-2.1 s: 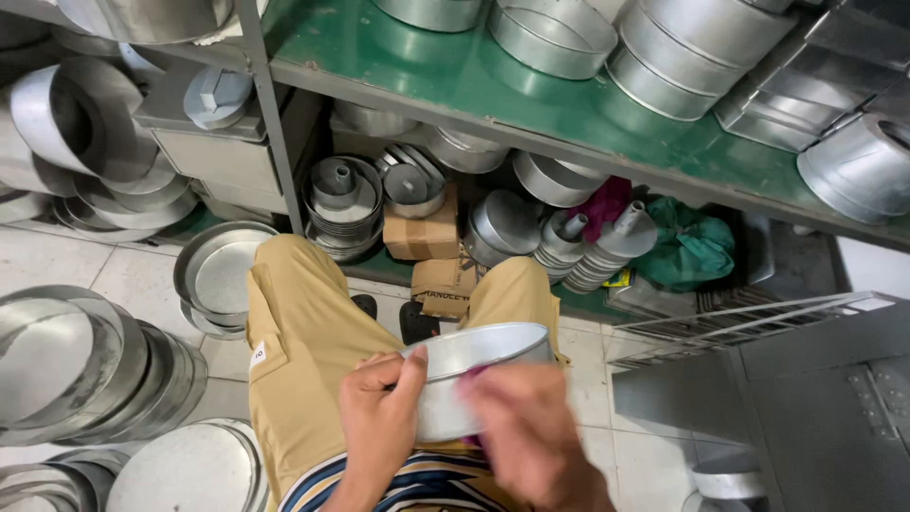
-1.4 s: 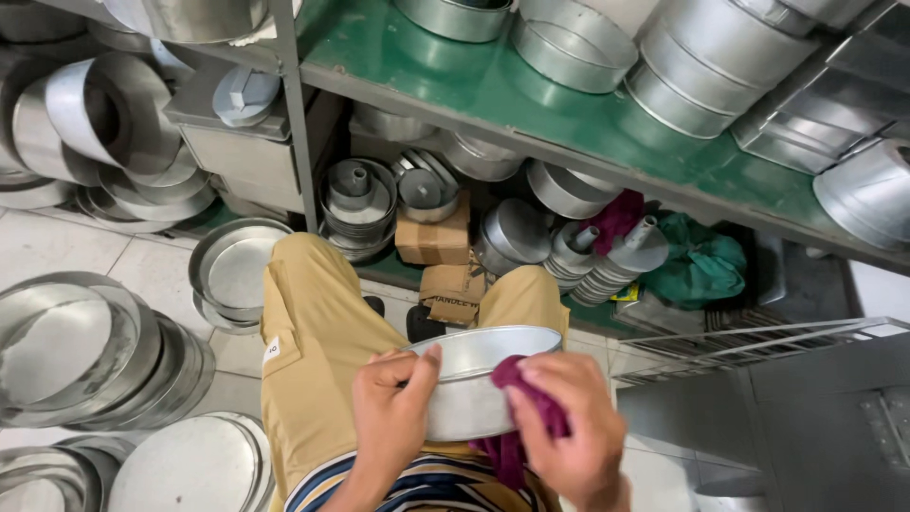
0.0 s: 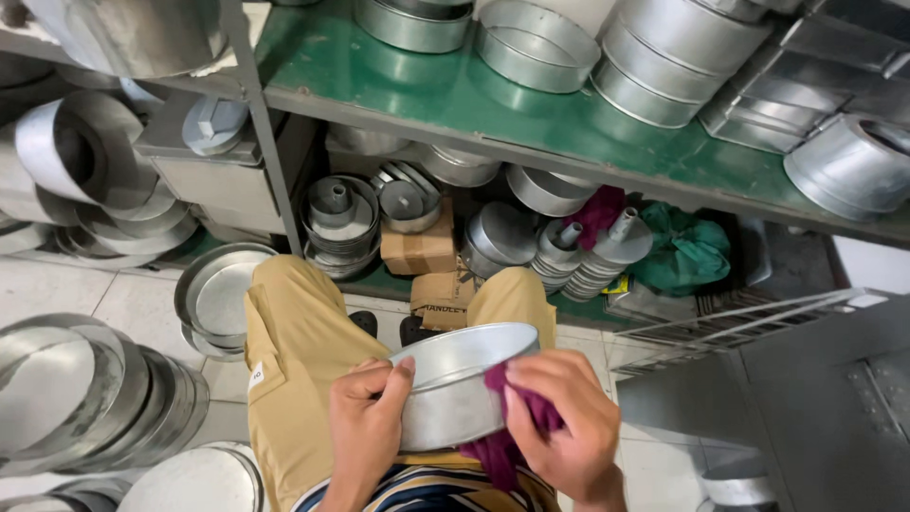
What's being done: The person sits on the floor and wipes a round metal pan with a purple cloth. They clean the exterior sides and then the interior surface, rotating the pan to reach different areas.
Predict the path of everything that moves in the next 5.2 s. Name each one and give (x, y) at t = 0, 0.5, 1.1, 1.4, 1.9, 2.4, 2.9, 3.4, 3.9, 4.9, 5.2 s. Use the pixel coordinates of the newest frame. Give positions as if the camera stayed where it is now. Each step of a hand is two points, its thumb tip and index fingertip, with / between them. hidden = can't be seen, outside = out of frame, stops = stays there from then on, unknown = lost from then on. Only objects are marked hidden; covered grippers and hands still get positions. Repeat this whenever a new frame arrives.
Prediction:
round metal pan: (459, 384) (468, 391) (464, 386) (478, 392) (446, 378) (451, 378) (450, 383) (460, 389) (460, 389) (449, 383) (463, 393)
purple cloth: (512, 420) (519, 422) (494, 421) (542, 414) (496, 412) (437, 433) (474, 431) (526, 415) (524, 406) (457, 405) (504, 412)
left hand: (411, 370)/(372, 416) (416, 369)/(382, 414) (408, 365)/(375, 408) (410, 366)/(384, 410) (431, 366)/(405, 427) (433, 365)/(405, 429) (423, 362)/(397, 423) (406, 356)/(374, 407) (407, 356)/(380, 402) (405, 360)/(375, 421) (417, 355)/(374, 414)
right hand: (509, 398)/(509, 384) (510, 400)/(507, 393) (519, 437)/(507, 436) (550, 425)/(551, 366) (489, 425)/(488, 412) (438, 461)/(436, 450) (477, 451)/(472, 444) (533, 392)/(524, 378) (538, 375)/(523, 344) (466, 438)/(449, 389) (504, 393)/(499, 374)

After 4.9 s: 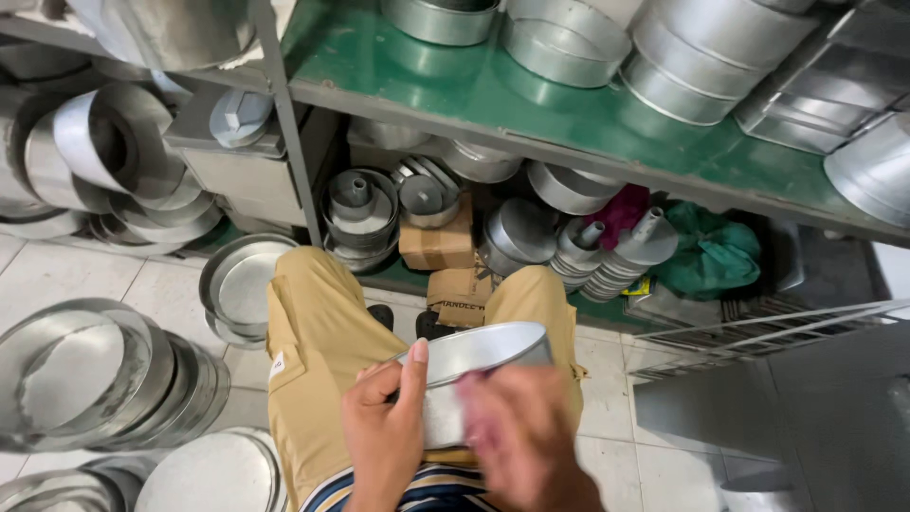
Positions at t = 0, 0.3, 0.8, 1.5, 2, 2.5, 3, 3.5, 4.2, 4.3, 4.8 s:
round metal pan: (466, 384) (480, 394) (481, 385) (479, 393) (493, 396) (497, 395) (493, 400) (490, 401) (467, 380) (482, 380) (484, 381)
purple cloth: (475, 407) (524, 417) (458, 416) (515, 407) (478, 414) (505, 424) (557, 429) (557, 421) (524, 422) (489, 394) (473, 423)
right hand: (484, 441)/(467, 390) (524, 397)/(519, 377) (476, 449)/(445, 421) (528, 413)/(508, 379) (489, 459)/(468, 417) (513, 488)/(495, 446) (566, 404)/(554, 380) (568, 392)/(544, 360) (522, 397)/(516, 377) (495, 432)/(484, 425) (471, 463)/(466, 439)

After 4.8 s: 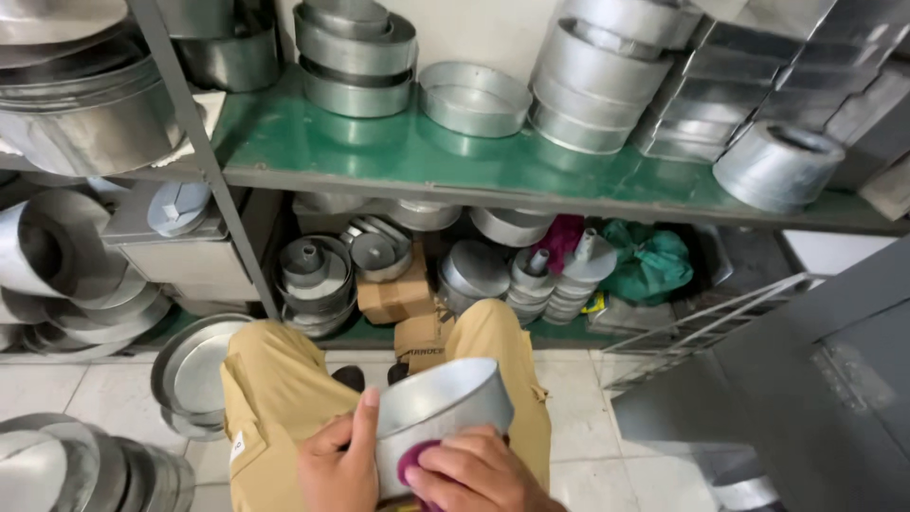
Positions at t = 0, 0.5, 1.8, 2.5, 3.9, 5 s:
purple cloth: (418, 464) (460, 466) (460, 454) (497, 446) (472, 452) (492, 433)
left hand: (375, 403)/(356, 468) (384, 405)/(351, 472) (378, 408)/(347, 471) (374, 399)/(334, 457) (387, 408)/(352, 472) (380, 405)/(357, 468)
right hand: (420, 503)/(412, 481) (470, 467)/(464, 470) (467, 455)/(450, 439) (510, 420)/(501, 396) (468, 427)/(464, 402) (480, 420)/(482, 412)

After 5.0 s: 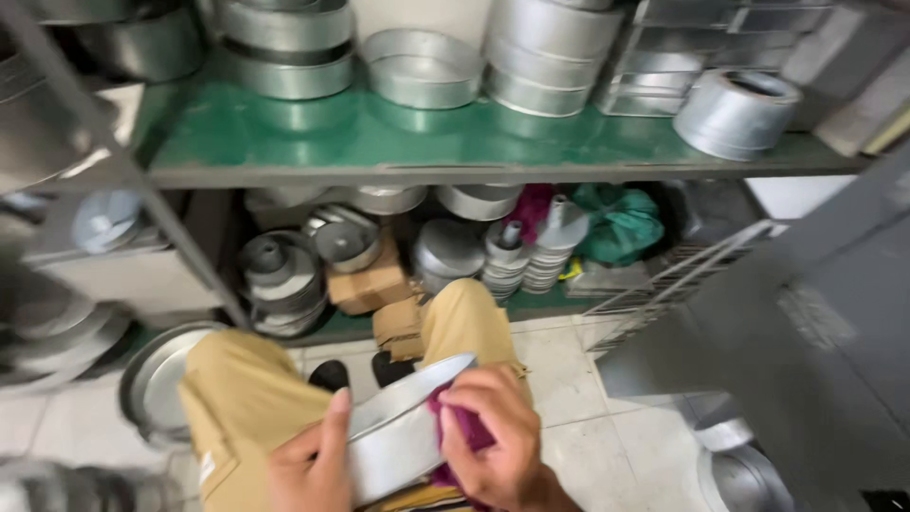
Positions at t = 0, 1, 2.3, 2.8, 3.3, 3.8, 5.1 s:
purple cloth: (458, 427) (424, 469) (450, 451) (409, 460) (409, 482) (448, 445) (408, 446)
left hand: (345, 406)/(326, 475) (351, 407)/(314, 474) (360, 426)/(346, 486) (357, 412)/(329, 483) (348, 403)/(318, 472) (343, 406)/(312, 473) (343, 406)/(333, 473)
right hand: (444, 415)/(446, 406) (422, 482)/(409, 473) (450, 445)/(447, 420) (409, 476)/(396, 448) (414, 499)/(396, 479) (446, 420)/(439, 399) (404, 456)/(393, 431)

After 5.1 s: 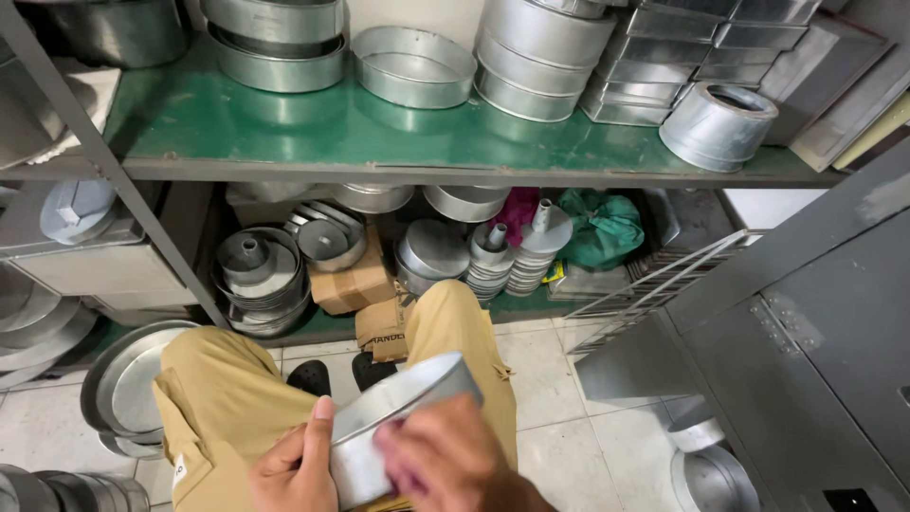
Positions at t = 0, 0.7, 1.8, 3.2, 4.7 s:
round metal pan: (400, 428) (394, 428) (389, 435) (373, 429) (382, 434)
purple cloth: (398, 452) (396, 457) (441, 444) (371, 480) (394, 475)
left hand: (329, 411)/(317, 481) (323, 415)/(306, 482) (338, 409)/(307, 472) (326, 411)/(296, 491) (317, 405)/(280, 480)
right hand: (393, 463)/(383, 438) (413, 469)/(380, 452) (436, 421)/(416, 392) (374, 502)/(368, 492) outside/(385, 504)

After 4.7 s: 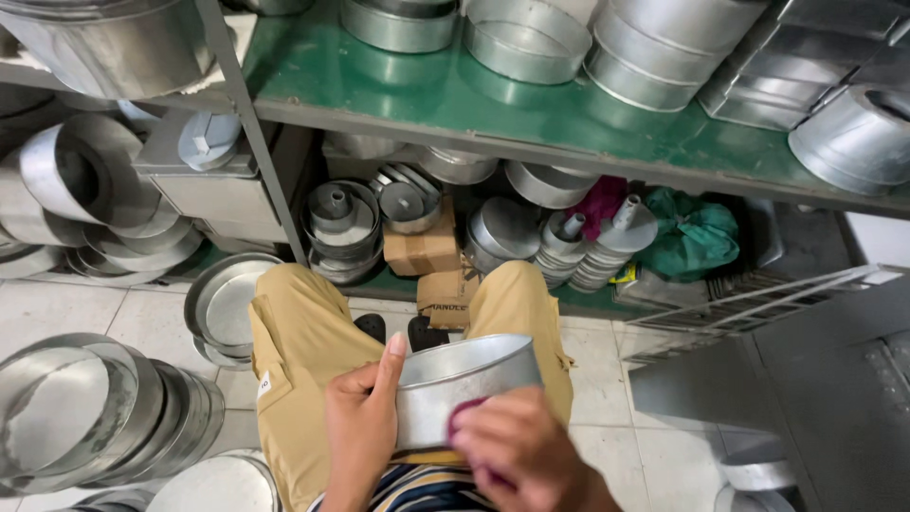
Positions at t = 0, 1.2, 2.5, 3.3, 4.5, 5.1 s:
purple cloth: (468, 430) (472, 404) (476, 426) (525, 419) (481, 431) (503, 417)
left hand: (402, 350)/(363, 410) (430, 367)/(394, 420) (405, 367)/(377, 421) (401, 361)/(370, 416) (434, 377)/(406, 437) (424, 367)/(392, 430)
right hand: (472, 472)/(456, 454) (486, 435)/(470, 392) (467, 449)/(471, 446) (538, 467)/(525, 422) (473, 486)/(460, 425) (501, 414)/(494, 383)

